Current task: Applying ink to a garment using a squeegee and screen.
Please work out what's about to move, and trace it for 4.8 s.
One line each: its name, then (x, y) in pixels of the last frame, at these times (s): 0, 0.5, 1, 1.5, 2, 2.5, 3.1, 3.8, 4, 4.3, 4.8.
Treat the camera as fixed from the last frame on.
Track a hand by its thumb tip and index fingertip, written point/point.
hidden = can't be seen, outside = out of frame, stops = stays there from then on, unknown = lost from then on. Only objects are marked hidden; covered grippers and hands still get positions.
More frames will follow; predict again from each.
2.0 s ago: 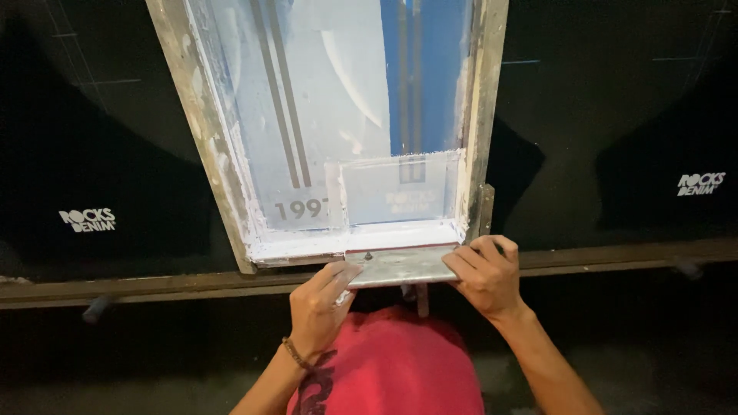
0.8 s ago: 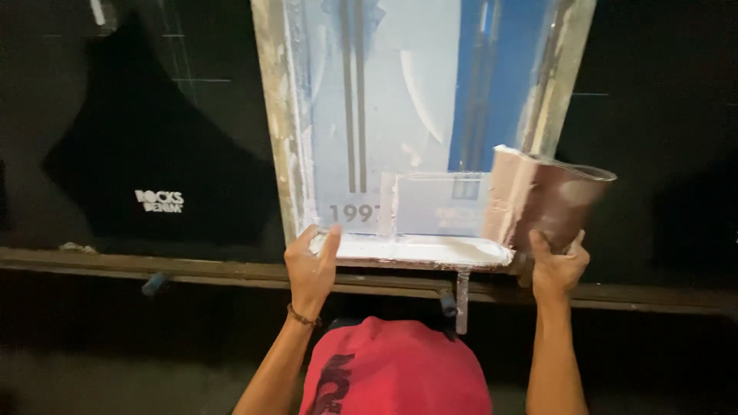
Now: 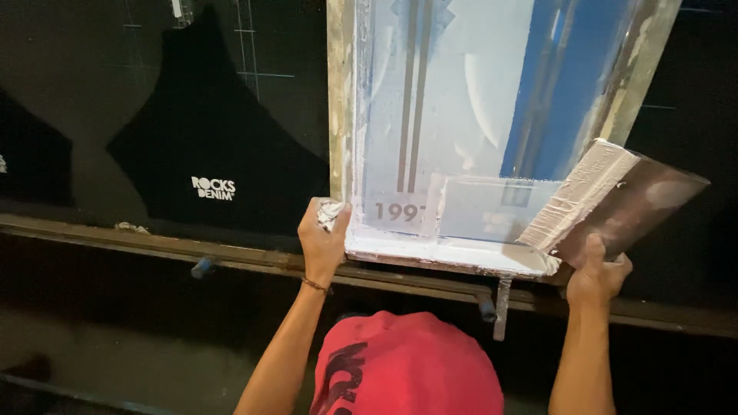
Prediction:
screen printing frame: (473, 121) (470, 121) (464, 119) (466, 124) (465, 136) (460, 140) (463, 145) (463, 148) (466, 148) (468, 146) (477, 149)
metal squeegee: (611, 205) (606, 212) (610, 213) (616, 208) (633, 205) (619, 207) (617, 213) (610, 219) (606, 220) (603, 218) (589, 218)
crumpled white rag: (330, 213) (319, 195) (312, 192) (325, 195) (320, 191) (325, 187) (328, 192) (315, 197) (317, 198) (320, 193) (293, 199)
left hand: (348, 208)/(340, 211) (329, 187)/(329, 179) (324, 180)/(327, 179) (333, 173)/(329, 154) (328, 170)/(320, 151) (333, 169)/(323, 151) (337, 168)/(325, 148) (321, 179)/(313, 158) (322, 178)/(315, 159) (326, 176)/(320, 155) (285, 178)/(286, 165)
right hand: (599, 243)/(608, 245) (595, 235)/(589, 240) (603, 232)/(595, 237) (605, 230)/(596, 248) (613, 221)/(618, 261) (608, 239)/(606, 240) (604, 243)/(598, 253) (594, 242)/(588, 249) (593, 243)/(587, 254) (594, 240)/(586, 257) (584, 251)/(585, 280)

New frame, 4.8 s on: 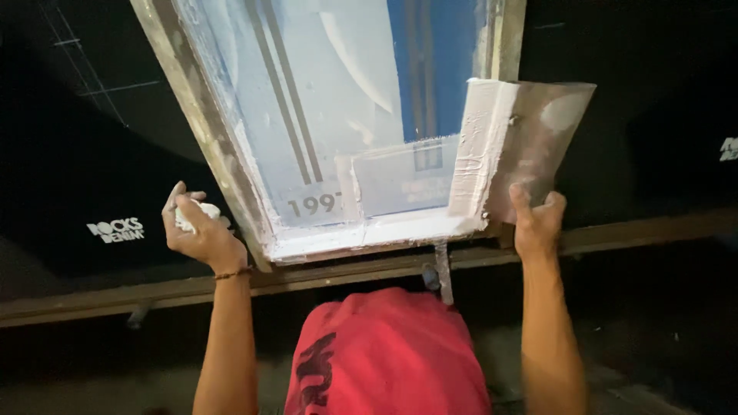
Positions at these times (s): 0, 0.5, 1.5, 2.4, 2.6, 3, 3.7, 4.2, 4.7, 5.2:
metal squeegee: (517, 152) (422, 181) (401, 211) (426, 177) (426, 185) (430, 228) (428, 203) (429, 249) (427, 253) (445, 212)
crumpled white rag: (196, 216) (328, 203) (349, 218) (363, 196) (368, 221) (376, 273) (376, 285) (376, 294) (373, 293) (315, 257)
left hand: (177, 195)/(175, 180) (347, 189)/(342, 165) (358, 218)/(356, 205) (374, 188)/(375, 170) (381, 200)/(379, 185) (381, 247)/(387, 238) (374, 221)/(380, 212) (380, 265)/(387, 258) (378, 269)/(383, 260) (326, 229)/(326, 218)
right hand: (519, 188)/(527, 217) (444, 201)/(470, 189) (434, 212)/(451, 197) (451, 178)/(479, 169) (460, 175)/(475, 178) (473, 226)/(464, 221) (472, 205)/(463, 200) (469, 249)/(459, 241) (464, 254)/(455, 247) (473, 219)/(485, 223)

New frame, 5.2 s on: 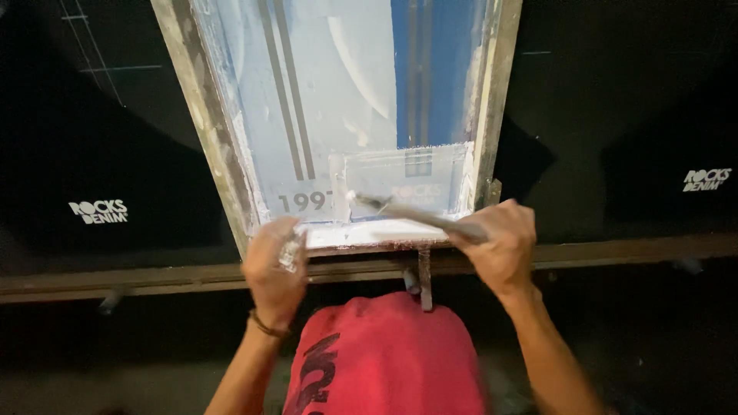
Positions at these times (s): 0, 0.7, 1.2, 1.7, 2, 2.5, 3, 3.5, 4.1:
screen printing frame: (348, 113) (352, 92) (342, 88) (337, 92) (342, 96) (343, 101) (345, 110) stops
metal squeegee: (421, 218) (493, 184) (497, 176) (499, 171) (517, 173) (520, 162) (522, 156) (524, 165) (514, 168)
crumpled white rag: (291, 254) (225, 220) (223, 219) (219, 219) (219, 213) (222, 218) (221, 215) (230, 210) (228, 213)
left hand: (303, 227)/(304, 216) (227, 200)/(217, 185) (217, 195)/(213, 185) (211, 201)/(207, 185) (210, 195)/(207, 178) (213, 199)/(212, 181) (215, 196)/(211, 175) stops
right hand: (447, 226)/(457, 230) (489, 204)/(498, 196) (492, 197)/(499, 184) (499, 196)/(502, 184) (510, 197)/(512, 194) (510, 183)/(512, 175) (515, 180)/(515, 176) (520, 199)/(522, 187) (503, 191)/(505, 202)

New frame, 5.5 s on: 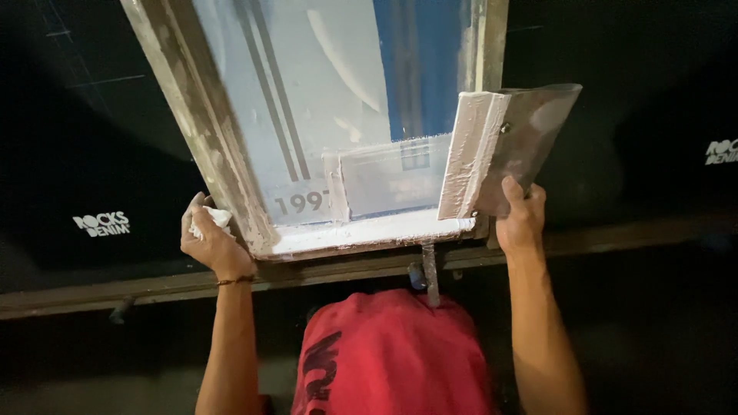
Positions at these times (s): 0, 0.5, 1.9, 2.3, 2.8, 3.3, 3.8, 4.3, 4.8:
screen printing frame: (337, 110) (326, 98) stops
metal squeegee: (504, 152) (481, 164) (400, 194) (399, 174) (403, 229) (398, 172) (403, 219) (405, 241) (403, 247)
crumpled white rag: (212, 221) (189, 238) (340, 196) (343, 215) (352, 277) (352, 272) (352, 266) (353, 280) (355, 293)
left hand: (193, 204)/(196, 190) (164, 218)/(169, 207) (355, 199)/(352, 183) (350, 192)/(351, 183) (352, 257)/(359, 239) (341, 194)/(351, 185) (349, 247)/(359, 229) (354, 268)/(362, 252) (354, 272)/(360, 257)
right hand: (508, 175)/(501, 185) (486, 186)/(497, 186) (420, 203)/(447, 186) (432, 169)/(438, 166) (452, 233)/(440, 218) (450, 165)/(436, 166) (455, 222)/(440, 205) (451, 244)/(441, 229) (451, 242)/(437, 234)

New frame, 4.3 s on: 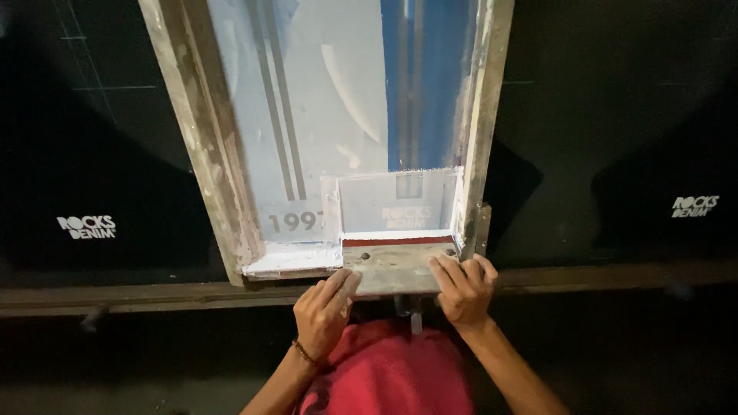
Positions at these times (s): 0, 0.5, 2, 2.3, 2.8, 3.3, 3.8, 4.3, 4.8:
screen printing frame: (337, 127) (337, 127) (336, 117) (333, 114) (325, 100) (313, 99) (321, 109) (343, 118) (350, 119)
metal squeegee: (399, 265) (396, 271) (490, 207) (492, 201) (491, 192) (486, 185) (498, 179) stops
crumpled white rag: (346, 300) (346, 314) (196, 232) (208, 231) (206, 238) (202, 235) (196, 230) (204, 235) (193, 232)
left hand: (347, 289)/(356, 273) (347, 293)/(355, 278) (196, 213)/(198, 205) (204, 209)/(211, 200) (199, 215)/(200, 198) (194, 211)/(195, 189) (190, 208)/(194, 182) (200, 214)/(201, 195) (197, 213)/(201, 202)
right hand: (443, 271)/(434, 256) (443, 270)/(430, 261) (486, 225)/(488, 224) (489, 219)/(486, 218) (496, 218)/(492, 214) (494, 209)/(484, 207) (506, 210)/(498, 204) (505, 214)/(498, 203) (503, 208)/(500, 197)

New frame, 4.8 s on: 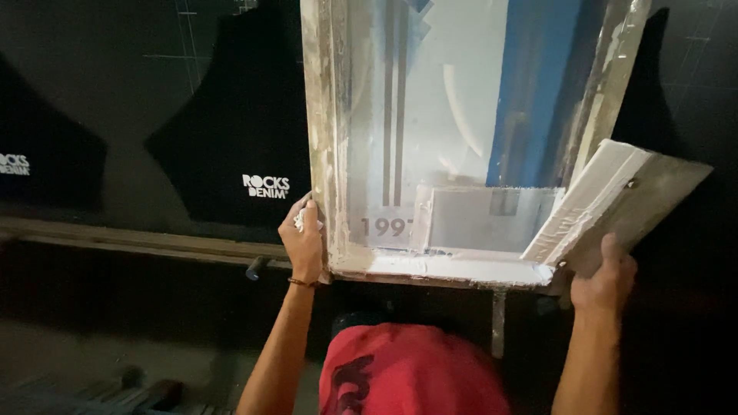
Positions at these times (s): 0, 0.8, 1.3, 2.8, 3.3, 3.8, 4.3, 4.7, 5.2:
screen printing frame: (461, 133) (483, 135) (483, 135) (434, 157) (475, 159) (467, 161) (466, 162) (472, 159) (470, 155)
metal squeegee: (613, 210) (516, 230) (473, 219) (571, 215) (625, 196) (619, 206) (626, 205) (627, 205) (612, 200)
crumpled white rag: (304, 221) (258, 273) (213, 280) (303, 217) (343, 209) stops
left hand: (312, 205)/(313, 195) (272, 262)/(278, 251) (216, 263)/(230, 256) (307, 196)/(298, 184) (351, 190)/(342, 176) (338, 199)/(338, 172) (336, 201)/(332, 173) (339, 197)/(345, 178) (344, 187)/(335, 170)
right hand: (615, 243)/(608, 230) (513, 271)/(520, 249) (457, 262)/(463, 244) (577, 238)/(572, 247) (623, 215)/(612, 233) (616, 229)/(610, 246) (619, 229)/(610, 241) (621, 228)/(609, 235) (610, 224)/(603, 234)

